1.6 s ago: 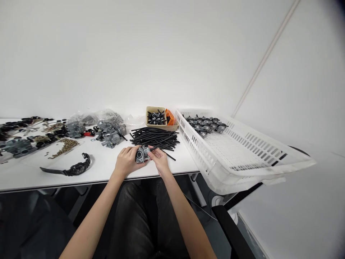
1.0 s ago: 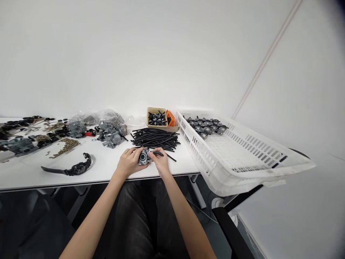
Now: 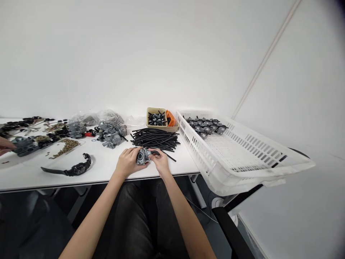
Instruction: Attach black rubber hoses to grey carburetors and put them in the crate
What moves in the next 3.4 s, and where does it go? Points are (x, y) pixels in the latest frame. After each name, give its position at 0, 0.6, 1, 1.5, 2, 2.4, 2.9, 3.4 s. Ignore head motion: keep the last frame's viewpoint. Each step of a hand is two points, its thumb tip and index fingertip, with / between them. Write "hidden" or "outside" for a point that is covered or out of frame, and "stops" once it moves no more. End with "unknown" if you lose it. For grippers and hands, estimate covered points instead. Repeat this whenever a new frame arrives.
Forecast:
left hand: (147, 161)/(143, 148) (147, 161)/(143, 148) (147, 160)/(144, 148) (146, 160)/(143, 147) (147, 160)/(145, 144) (146, 163)/(136, 141) (141, 156)/(140, 146) (149, 168)/(145, 144)
right hand: (148, 155)/(149, 150) (150, 153)/(148, 150) (149, 153)/(149, 150) (149, 153)/(148, 149) (155, 150)/(153, 148) (158, 150)/(155, 149) (146, 154)/(150, 144) (151, 152)/(154, 143)

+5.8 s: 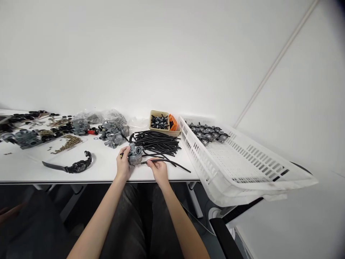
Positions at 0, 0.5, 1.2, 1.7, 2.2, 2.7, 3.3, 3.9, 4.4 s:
grey carburetor: hidden (134, 155) (134, 155) (135, 155) (136, 155) (137, 156) (138, 155) (140, 159) (140, 160)
long black rubber hose: (167, 160) (167, 159) (165, 159) (167, 161) (169, 162) (166, 162) (154, 157) (151, 156) hidden
right hand: (148, 161)/(148, 161) (149, 160)/(149, 161) (148, 161)/(148, 161) (148, 160)/(145, 164) (147, 161)/(145, 165) (144, 163)/(142, 164) (147, 160)/(151, 161) (145, 163)/(148, 156) (143, 168)/(150, 150)

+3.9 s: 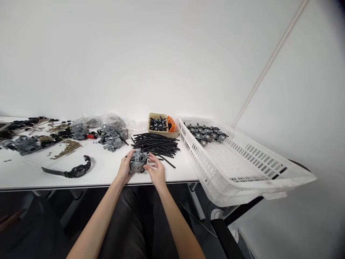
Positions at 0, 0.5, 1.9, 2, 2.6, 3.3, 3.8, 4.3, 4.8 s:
long black rubber hose: (150, 158) hidden (128, 171) (133, 171) (144, 164) (146, 163) (147, 162) (143, 161) (141, 156)
left hand: (133, 150)/(138, 150) (132, 150)/(139, 152) (138, 157)/(143, 154) (139, 157)/(144, 153) (137, 153)/(132, 148) (139, 154)/(135, 149) (138, 155)/(136, 148) (129, 151)/(135, 149) (134, 152)/(144, 158)
right hand: (144, 165)/(147, 158) (142, 170)/(149, 152) (145, 173)/(152, 148) (146, 170)/(153, 148) (143, 165)/(143, 162) (149, 164)/(146, 163) (148, 163)/(146, 164) (150, 159)/(151, 157) (146, 150)/(144, 145)

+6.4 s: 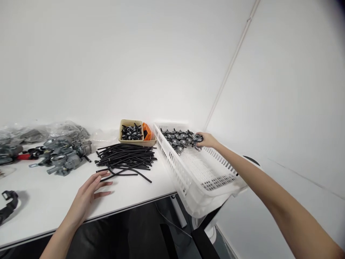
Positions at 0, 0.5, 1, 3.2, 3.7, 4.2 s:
grey carburetor: (197, 140) (186, 144) (185, 145) hidden hidden hidden
grey carburetor: hidden hidden hidden (74, 142) (120, 185) (121, 181)
left hand: (101, 177)/(107, 173) (103, 180)/(108, 176) (103, 177)/(107, 175) (80, 138)/(73, 140) (128, 177)/(122, 175) (125, 194)/(123, 166)
right hand: (197, 144)/(195, 134) (185, 149)/(184, 140) (185, 152)/(187, 138) (151, 225)/(140, 228) (138, 142)/(136, 141) (132, 136)/(134, 133)

